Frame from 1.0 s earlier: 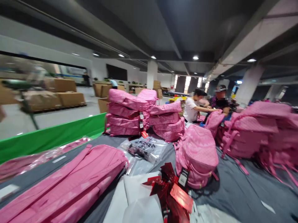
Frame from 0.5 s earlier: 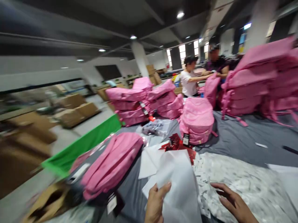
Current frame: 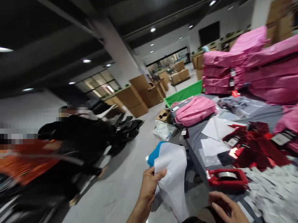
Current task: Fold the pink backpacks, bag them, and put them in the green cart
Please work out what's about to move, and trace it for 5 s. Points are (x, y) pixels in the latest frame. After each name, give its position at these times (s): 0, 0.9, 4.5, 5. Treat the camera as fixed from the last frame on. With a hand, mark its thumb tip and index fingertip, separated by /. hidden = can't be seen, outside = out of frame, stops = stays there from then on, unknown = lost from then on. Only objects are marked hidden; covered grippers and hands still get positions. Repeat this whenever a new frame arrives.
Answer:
stack of white paper sheets: (172, 173) (164, 171) (205, 148) (204, 149)
bunch of red hang tags: (256, 146) (256, 146) (256, 146) (246, 147)
left hand: (168, 169)/(167, 165) (159, 166)/(162, 168) (207, 144)/(213, 143) (204, 144)/(210, 142)

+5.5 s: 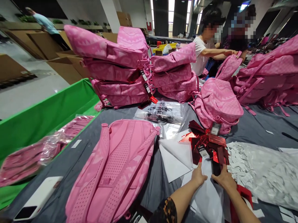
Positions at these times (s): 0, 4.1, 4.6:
pink backpack: (114, 167) (117, 179) (114, 176)
stack of white paper sheets: (205, 195) (196, 182) (196, 182)
bunch of red hang tags: (210, 146) (197, 164) (197, 164)
left hand: (208, 179)/(203, 162) (71, 207)/(75, 199) (84, 201)/(78, 189)

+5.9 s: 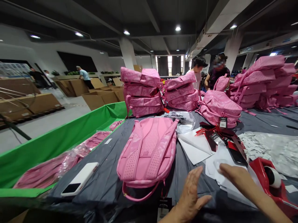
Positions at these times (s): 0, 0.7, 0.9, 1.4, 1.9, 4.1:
white tissue paper sheet: (233, 177) outside (192, 221) (187, 212) (172, 217) (167, 218)
left hand: (209, 197)/(202, 168) outside/(183, 219) (167, 203)/(163, 200) (160, 192)/(164, 198) (168, 209)/(166, 200) (156, 191)/(157, 189)
right hand: (220, 167)/(222, 171) (193, 213)/(193, 215) unknown

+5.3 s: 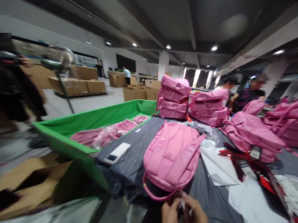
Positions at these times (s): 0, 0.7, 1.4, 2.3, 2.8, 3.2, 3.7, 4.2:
white tissue paper sheet: (183, 208) (179, 214) (180, 213) (190, 222) outside outside (185, 222) outside
piece of clear tape: hidden hidden hidden hidden hidden outside (184, 193) hidden
left hand: (181, 194)/(178, 195) (179, 191)/(178, 198) (176, 195)/(180, 199) (187, 195)/(185, 195) (186, 196)/(185, 197) (187, 194)/(182, 192) (187, 193)/(184, 186) (182, 193)/(179, 184)

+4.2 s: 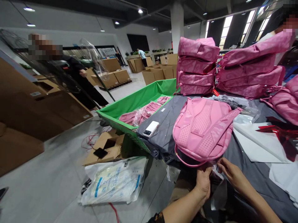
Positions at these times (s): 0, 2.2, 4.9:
pink backpack: (203, 130) (207, 132) (212, 136)
right hand: (217, 163)/(218, 168) (184, 119)/(182, 118) (269, 117)/(273, 120)

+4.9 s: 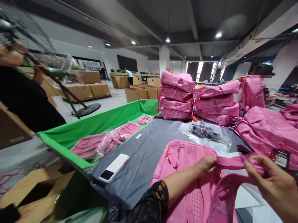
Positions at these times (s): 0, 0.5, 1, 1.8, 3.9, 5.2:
pink backpack: (191, 183) (191, 187) (188, 173) (194, 199) (186, 165) (183, 176)
left hand: (224, 173)/(222, 170) (216, 174)/(219, 172) unknown
right hand: (243, 167)/(246, 166) (236, 149)/(235, 147) (197, 155)/(200, 147) (201, 167)/(201, 163) (181, 148)/(180, 150) (187, 175)/(184, 168)

